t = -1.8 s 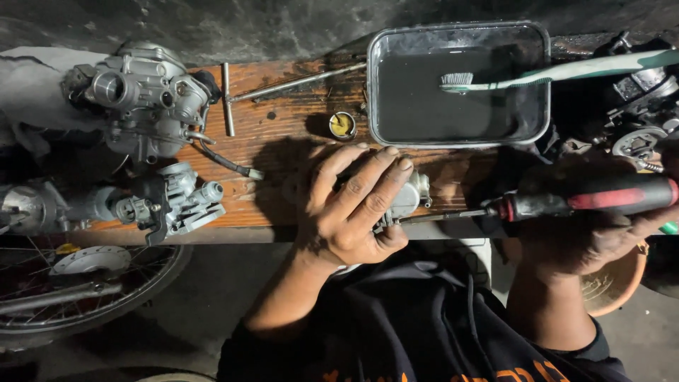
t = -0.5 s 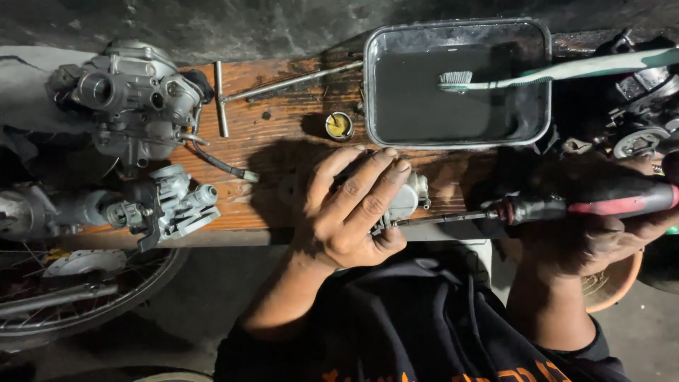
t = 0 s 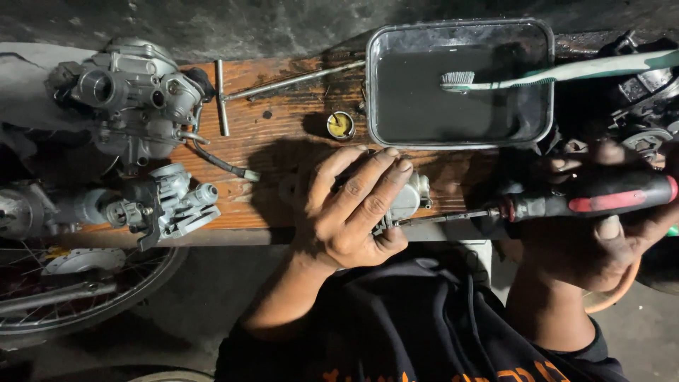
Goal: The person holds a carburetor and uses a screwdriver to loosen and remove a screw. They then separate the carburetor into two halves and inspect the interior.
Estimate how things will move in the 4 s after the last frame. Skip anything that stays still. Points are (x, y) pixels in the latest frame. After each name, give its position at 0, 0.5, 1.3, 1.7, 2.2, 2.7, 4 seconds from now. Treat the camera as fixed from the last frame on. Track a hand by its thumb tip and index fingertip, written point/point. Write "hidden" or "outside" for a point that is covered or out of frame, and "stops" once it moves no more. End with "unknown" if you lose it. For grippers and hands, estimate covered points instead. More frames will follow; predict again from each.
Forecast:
right hand: (603, 224)/(662, 177) (621, 216)/(661, 178) (601, 223)/(648, 169) (601, 182)/(646, 173) (613, 221)/outside (630, 239)/(643, 175) (617, 192)/(651, 184)

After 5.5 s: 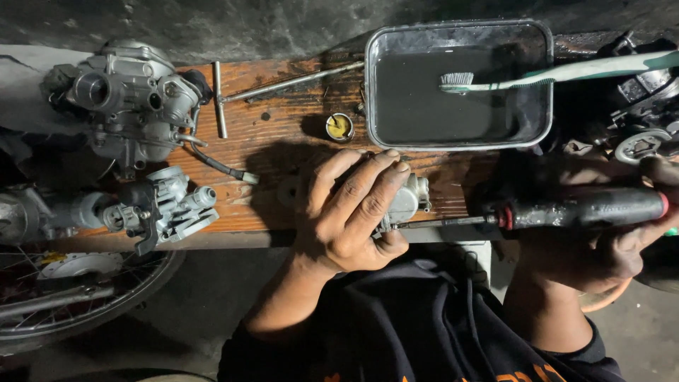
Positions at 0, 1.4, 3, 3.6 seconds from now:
right hand: (630, 231)/(648, 180) (616, 225)/(657, 194) (606, 230)/(658, 187) (619, 249)/(594, 224)

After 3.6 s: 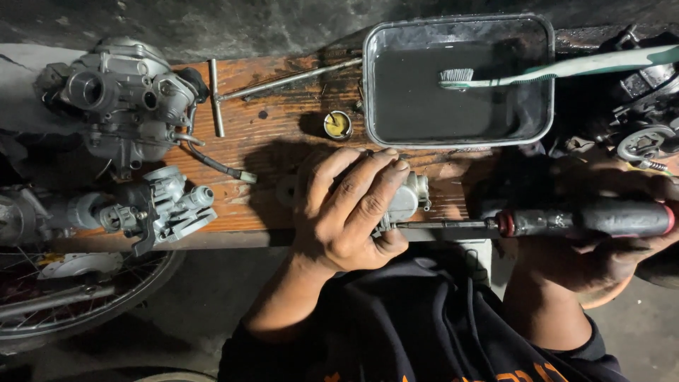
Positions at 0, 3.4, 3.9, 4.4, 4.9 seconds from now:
right hand: (623, 247)/(597, 222) (636, 217)/(648, 180) (613, 246)/(667, 214) (622, 246)/(662, 191) (614, 222)/(647, 208)

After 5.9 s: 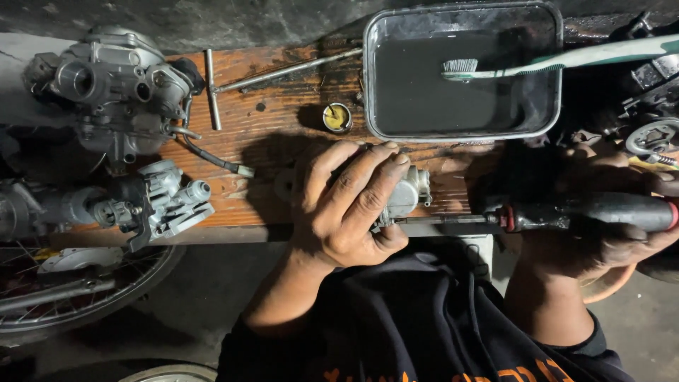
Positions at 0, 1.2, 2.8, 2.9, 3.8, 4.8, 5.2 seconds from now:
right hand: (639, 231)/(640, 180) (635, 237)/(659, 168) (611, 212)/(650, 192) (569, 189)/(634, 197) (615, 230)/(659, 197) (614, 226)/(656, 199) (609, 222)/(625, 197)

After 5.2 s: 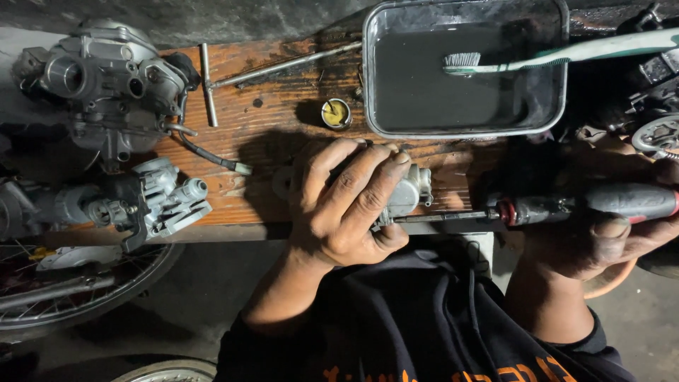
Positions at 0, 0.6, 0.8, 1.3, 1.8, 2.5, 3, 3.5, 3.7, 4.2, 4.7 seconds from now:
small silver carburetor: (375, 191) (373, 193) (379, 191) (384, 182) (379, 188) (367, 206) (382, 207) (381, 204) (383, 205) (372, 203) (367, 202)
red and black screwdriver: (554, 209) (598, 206) (603, 202) (608, 206) (610, 198) (580, 187) (586, 192) (582, 187) (584, 189) (552, 183) (553, 185)
left hand: (397, 223)/(403, 158) (435, 234)/(407, 166) (435, 232)/(401, 162) (448, 215)/(372, 122) (417, 208)/(405, 168) (427, 252)/(380, 189) (429, 221)/(396, 161) (450, 210)/(400, 165) (431, 207)/(407, 166) (408, 210)/(384, 169) (407, 206)/(382, 168)
right hand: (614, 218)/(630, 192) (670, 226)/(623, 200) outside/(598, 199) (672, 223)/(611, 185) outside/(617, 188) (649, 145)/outside (617, 144)/outside outside/(677, 153) (648, 171)/(664, 173) (663, 183)/(677, 161) (648, 193)/(669, 160)

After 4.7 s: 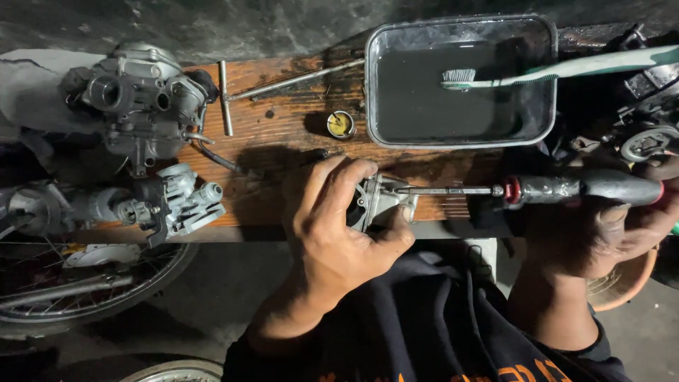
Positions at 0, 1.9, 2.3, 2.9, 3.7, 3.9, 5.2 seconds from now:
red and black screwdriver: (543, 190) (543, 196) (541, 197) (540, 202) (541, 200) (537, 199) (535, 201)
right hand: (630, 197)/(653, 167) (614, 210)/(647, 172) (627, 220)/(642, 172) (643, 202)/(628, 177) (609, 207)/(606, 205) (620, 216)/(637, 182) (655, 212)/(618, 179)

